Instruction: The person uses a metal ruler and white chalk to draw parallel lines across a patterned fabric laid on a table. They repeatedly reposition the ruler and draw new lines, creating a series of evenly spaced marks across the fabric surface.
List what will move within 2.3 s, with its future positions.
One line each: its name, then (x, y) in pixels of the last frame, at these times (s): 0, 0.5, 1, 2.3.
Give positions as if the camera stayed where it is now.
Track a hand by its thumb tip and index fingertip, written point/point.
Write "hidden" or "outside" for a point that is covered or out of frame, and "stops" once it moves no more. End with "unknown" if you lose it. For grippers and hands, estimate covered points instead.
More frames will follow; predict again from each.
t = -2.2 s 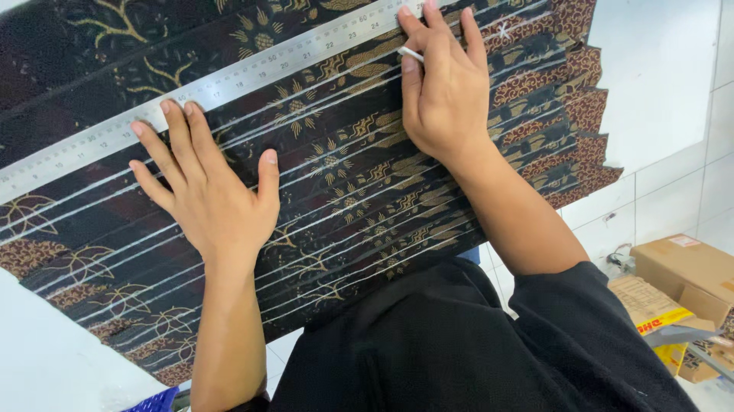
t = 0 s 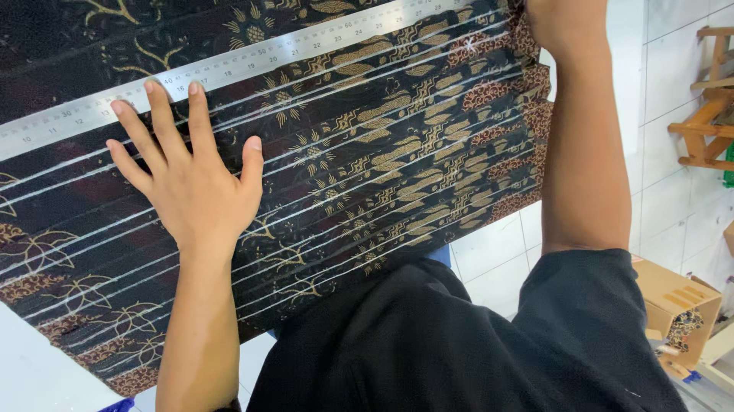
long metal ruler: (262, 57) (241, 55) (224, 54) (99, 82)
left hand: (254, 140)/(195, 90) (249, 135)/(189, 83) (240, 133)/(177, 79) (207, 139)/(139, 93)

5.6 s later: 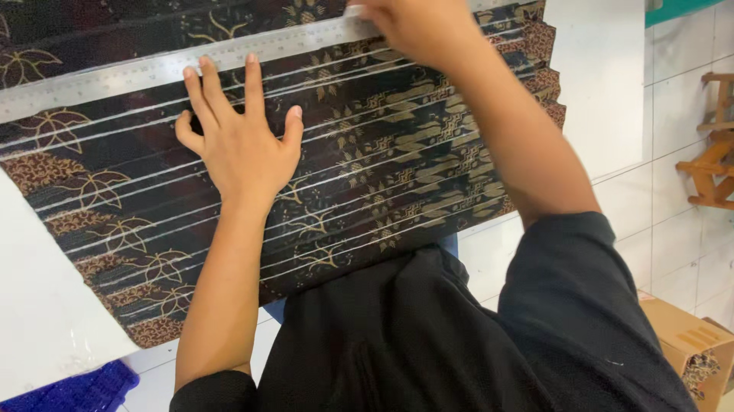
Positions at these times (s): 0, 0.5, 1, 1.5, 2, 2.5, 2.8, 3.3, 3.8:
long metal ruler: (304, 39) (305, 37) (304, 35) (290, 42) (256, 46) (244, 44) (248, 36) (286, 21) (287, 14)
white tailor's chalk: (356, 11) (367, 24) (378, 37) (390, 50) (396, 51) (397, 47) (400, 43) (398, 40) (394, 40)
left hand: (293, 110)/(249, 59) (291, 108)/(248, 57) (290, 105)/(248, 55) (286, 106)/(243, 53) (287, 105)/(219, 51) (281, 102)/(213, 48) (278, 102)/(206, 47) (271, 103)/(193, 47) (267, 101)/(188, 47)

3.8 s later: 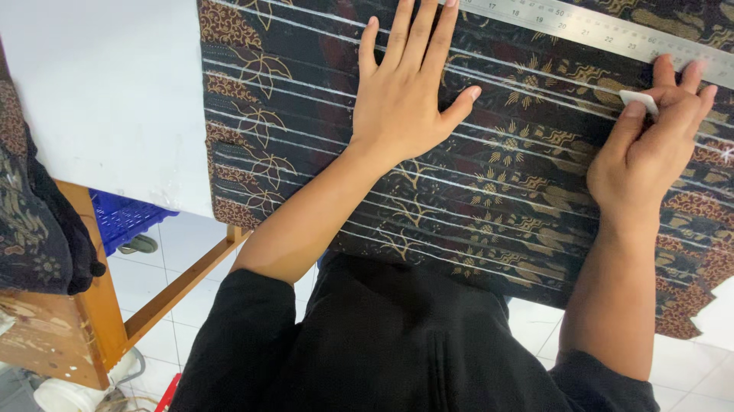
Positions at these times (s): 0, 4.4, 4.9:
long metal ruler: (559, 19) (546, 31) (538, 34)
left hand: (472, 86)/(450, 1) (484, 97)/(469, 14) (479, 97)/(467, 18)

